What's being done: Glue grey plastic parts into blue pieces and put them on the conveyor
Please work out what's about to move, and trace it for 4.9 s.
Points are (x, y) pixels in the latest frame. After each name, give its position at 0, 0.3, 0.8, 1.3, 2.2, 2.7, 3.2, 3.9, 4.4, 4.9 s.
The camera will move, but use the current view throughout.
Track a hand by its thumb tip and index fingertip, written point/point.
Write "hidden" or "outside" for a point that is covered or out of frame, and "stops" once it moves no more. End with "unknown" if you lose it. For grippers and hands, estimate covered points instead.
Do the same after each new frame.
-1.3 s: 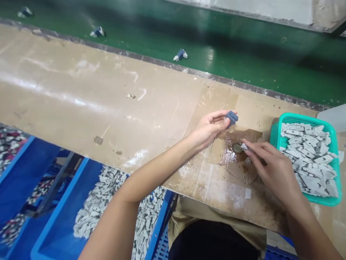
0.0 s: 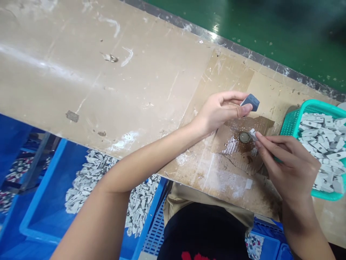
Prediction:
blue plastic piece: hidden hidden (304, 133) (295, 137) (271, 106) (262, 23) hidden hidden hidden hidden
small grey plastic part: (253, 134) (253, 135) (274, 139) (260, 138) (248, 102) hidden hidden hidden hidden hidden
small grey plastic part: hidden hidden hidden hidden hidden hidden (311, 137) (248, 137) (246, 136) (254, 136)
left hand: (259, 108)/(253, 101) (255, 118)/(249, 108) (257, 143)/(260, 134) (260, 146)/(260, 139) (254, 106)/(244, 95) (244, 31)/(240, 28) (243, 67)/(244, 59) (231, 66)/(238, 65) (234, 66)/(238, 67) (279, 57)/(278, 47)
right hand: (260, 147)/(255, 133) (262, 146)/(257, 134) (280, 150)/(292, 136) (274, 151)/(264, 142) (323, 144)/(310, 134) (292, 143)/(282, 145) (316, 144)/(304, 135) (255, 146)/(246, 141) (254, 145)/(246, 138) (265, 145)/(253, 135)

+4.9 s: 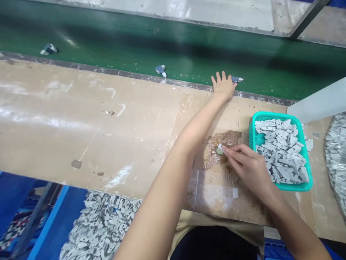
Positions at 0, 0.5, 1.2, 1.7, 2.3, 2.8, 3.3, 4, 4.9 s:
blue plastic piece: (236, 79) (242, 74) (226, 136) (230, 154) (226, 153) (227, 151) (210, 103) (200, 68) (167, 63)
small grey plastic part: (221, 148) (224, 146) (233, 145) (229, 149) (224, 148) (224, 146) (208, 99) hidden hidden
left hand: (234, 82)/(232, 76) (232, 82)/(233, 77) (218, 139)/(218, 127) (221, 152)/(232, 145) (219, 153)/(228, 142) (222, 152)/(226, 134) (206, 102)/(205, 94) (200, 69)/(197, 67) (241, 154)/(235, 141)
right hand: (230, 153)/(220, 147) (232, 152)/(220, 147) (240, 151)/(233, 141) (241, 158)/(237, 148) (238, 159)/(228, 151) (234, 152)/(220, 143) (294, 130)/(289, 120) (262, 149)/(256, 152) (236, 157)/(232, 143)

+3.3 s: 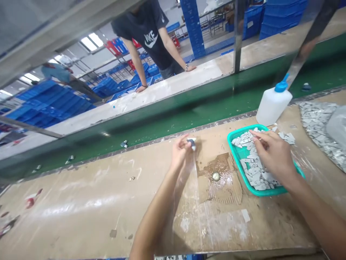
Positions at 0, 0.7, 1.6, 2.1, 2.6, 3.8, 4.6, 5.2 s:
blue plastic piece: (192, 144) (181, 121) (161, 129) stops
blue plastic piece: (307, 87) (307, 87) (307, 87) (307, 87) (307, 87) (307, 87) (307, 87) (208, 115)
left hand: (191, 143)/(189, 137) (182, 122)/(181, 121) (217, 175)/(216, 165) (207, 167)/(209, 165) (183, 150)/(186, 151) (185, 152)/(187, 150) (206, 129)/(207, 128) (212, 116)/(211, 112)
right hand: (254, 138)/(248, 132) (250, 160)/(248, 164) (219, 178)/(214, 168) (220, 177)/(216, 174) (217, 177)/(213, 172) (218, 180)/(209, 177) (220, 178)/(211, 177) (220, 177)/(215, 179)

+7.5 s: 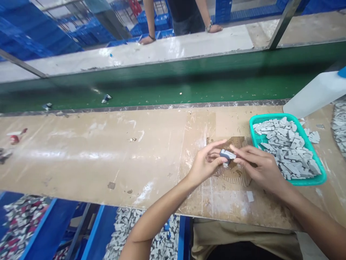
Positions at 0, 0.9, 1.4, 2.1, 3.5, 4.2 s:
blue plastic piece: (225, 155) (205, 91) (104, 98) stops
small grey plastic part: (229, 154) (200, 94) hidden hidden hidden hidden
left hand: (229, 161)/(227, 146) (199, 95)/(196, 94) (206, 108)/(206, 101) (198, 127)/(200, 126) (197, 128)/(202, 126) (197, 129)/(203, 126)
right hand: (240, 158)/(229, 148) (267, 142)/(259, 136) (259, 152)/(257, 150) (263, 148)/(258, 147) (231, 160)/(227, 159) (232, 161)/(223, 159)

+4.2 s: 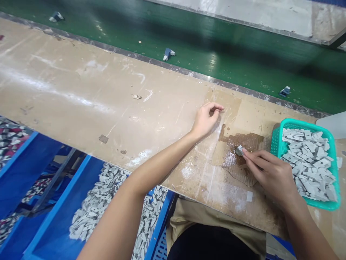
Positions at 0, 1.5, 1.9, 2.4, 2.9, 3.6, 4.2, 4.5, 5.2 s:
blue plastic piece: (285, 92) (255, 87) (236, 122) (233, 124) (245, 138) (247, 150) (243, 149) (238, 143) (222, 100)
small grey plastic part: (240, 149) (245, 148) (246, 149) (248, 149) (287, 147) (268, 151) (258, 148) (264, 145) (242, 97)
left hand: (216, 111)/(224, 111) (254, 98)/(257, 83) (244, 125)/(235, 120) (237, 119)/(237, 112) (255, 144)/(257, 135) (257, 158)/(253, 148) (256, 155)/(252, 148) (261, 151)/(260, 139) (243, 101)/(238, 90)
right hand: (248, 158)/(239, 153) (254, 157)/(240, 149) (256, 157)/(242, 149) (255, 157)/(246, 151) (285, 157)/(310, 150) (275, 163)/(284, 154) (265, 162)/(262, 152) (278, 156)/(276, 142) (335, 145)/(326, 134)

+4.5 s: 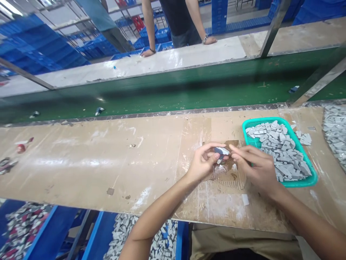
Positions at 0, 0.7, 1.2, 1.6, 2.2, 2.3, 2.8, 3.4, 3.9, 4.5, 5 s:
blue plastic piece: (220, 153) (200, 121) (194, 101) (184, 102) stops
blue plastic piece: (294, 90) (294, 90) (294, 90) (294, 90) (294, 90) (294, 90) (294, 90) (294, 90) (294, 90) (217, 95) (213, 102)
small grey plastic part: (224, 151) (206, 118) hidden hidden hidden hidden hidden hidden hidden hidden hidden
small grey plastic part: hidden hidden hidden (256, 153) (228, 156) (226, 156) (219, 158) (218, 159) (218, 157) (221, 156) (221, 156)
left hand: (224, 156)/(222, 147) (207, 121)/(201, 114) (200, 101)/(196, 96) (207, 121)/(209, 116) (230, 160)/(228, 156) (228, 159)/(226, 154) (187, 126)/(191, 129) (189, 128)/(192, 130) (188, 128)/(192, 130) (221, 94)/(214, 96) (209, 103)/(208, 102)
right hand: (236, 155)/(228, 146) (273, 131)/(267, 125) (255, 157)/(247, 155) (257, 153)/(257, 155) (232, 159)/(226, 158) (231, 159)/(223, 153) (224, 163)/(220, 161) (224, 165)/(217, 162) (227, 163)/(216, 157) (229, 160)/(219, 157) (229, 161)/(219, 159)

